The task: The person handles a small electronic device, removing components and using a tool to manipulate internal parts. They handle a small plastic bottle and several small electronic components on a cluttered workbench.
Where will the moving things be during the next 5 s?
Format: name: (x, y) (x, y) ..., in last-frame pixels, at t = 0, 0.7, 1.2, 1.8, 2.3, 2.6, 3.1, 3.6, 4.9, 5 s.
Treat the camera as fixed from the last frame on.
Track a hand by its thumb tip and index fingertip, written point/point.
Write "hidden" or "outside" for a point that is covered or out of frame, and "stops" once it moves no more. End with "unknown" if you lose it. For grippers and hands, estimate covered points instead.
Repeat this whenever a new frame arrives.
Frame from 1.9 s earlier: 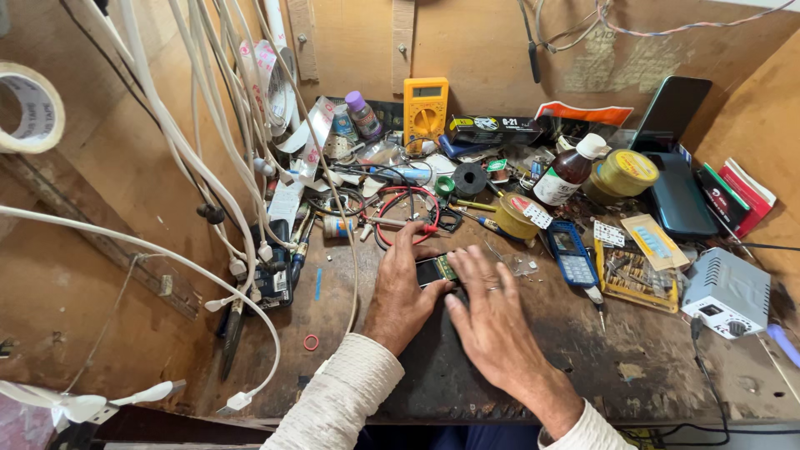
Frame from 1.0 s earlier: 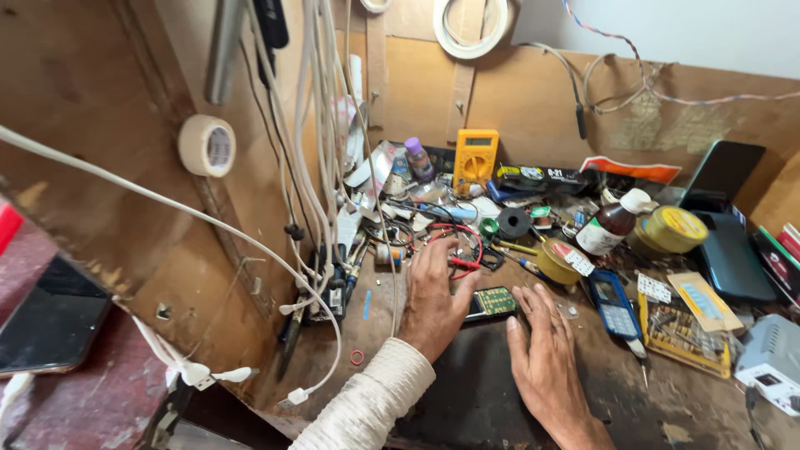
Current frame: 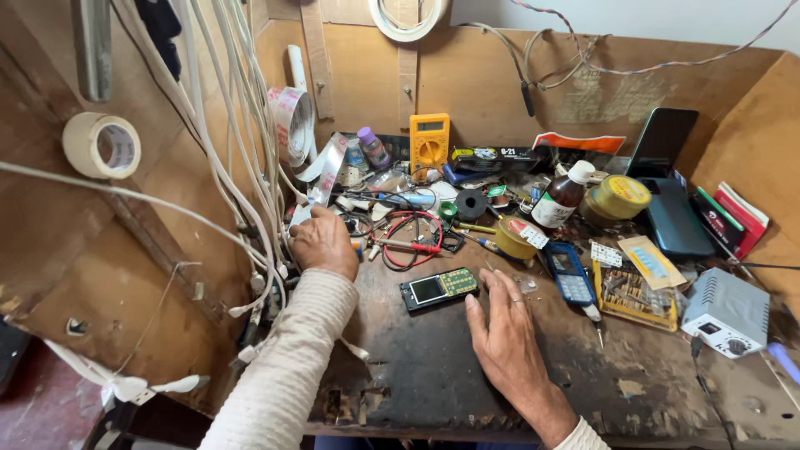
green and white toothbrush: hidden (419, 169) (560, 250) (556, 275) (553, 259) (477, 241) (465, 247) (459, 269) stops
left hand: (329, 231)/(319, 226) (430, 181)/(430, 153) (573, 248)/(576, 223) (550, 271)/(556, 247) (476, 268)/(460, 221) (462, 269)/(453, 211) (432, 249)/(433, 242) (447, 253)/(432, 248) outside outside
right hand: (471, 301)/(485, 271) (524, 270)/(534, 247) (594, 280)/(592, 263) (567, 311)/(577, 295) (550, 288)/(559, 263) (486, 268)/(480, 250) (483, 269)/(488, 231) (650, 434)/(649, 423) outside outside

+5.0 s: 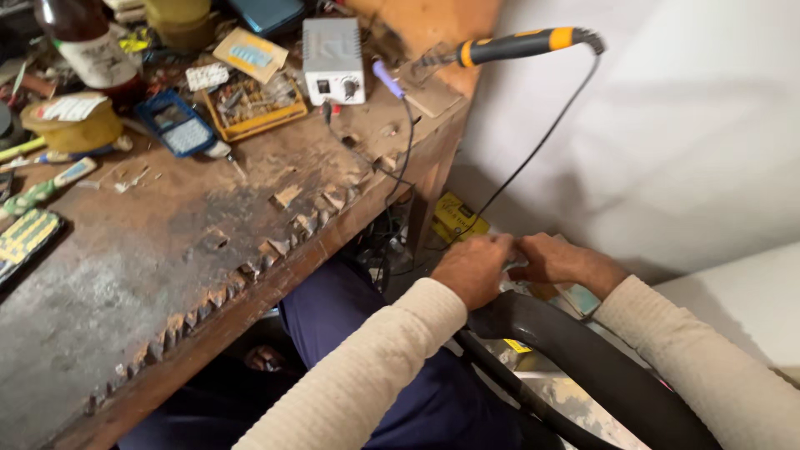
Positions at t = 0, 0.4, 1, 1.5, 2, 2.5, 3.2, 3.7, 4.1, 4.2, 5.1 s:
translucent plastic bottle: (512, 266) hidden hidden hidden hidden outside outside outside outside outside outside
left hand: (499, 268)/(504, 250) (486, 255)/(502, 232) (468, 255)/(478, 229) (492, 246)/(494, 231) (429, 127)/(459, 40) unknown
right hand: (510, 276)/(508, 259) (501, 265)/(500, 243) (433, 287)/(429, 276) (459, 253)/(457, 243) (398, 93)/(391, 74) unknown

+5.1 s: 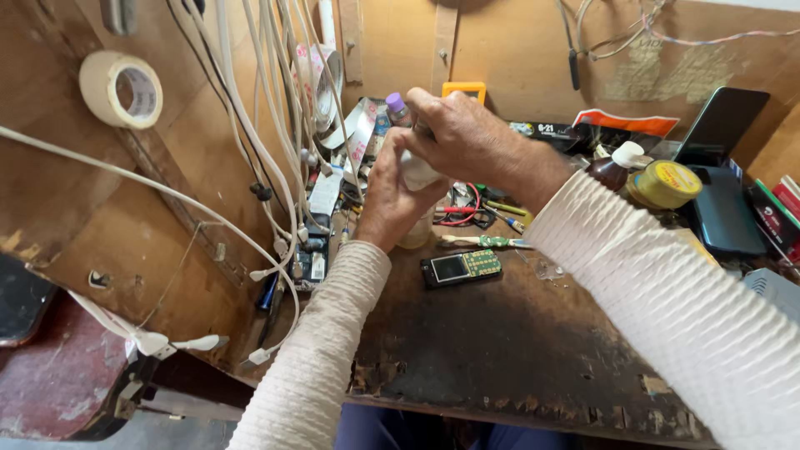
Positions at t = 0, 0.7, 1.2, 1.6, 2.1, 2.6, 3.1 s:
green and white toothbrush: (489, 241) (489, 241) (489, 241) (489, 241) (489, 241) (489, 241) (489, 223)
small brownish bottle cap: (422, 127) (426, 126) (425, 123) (422, 122) (486, 100) hidden hidden
right hand: (398, 143)/(418, 119) (404, 141)/(407, 118) (398, 142)/(406, 94) (409, 149)/(392, 99) (464, 116)/(470, 99) (492, 213)/(488, 209) (503, 232)/(505, 224)

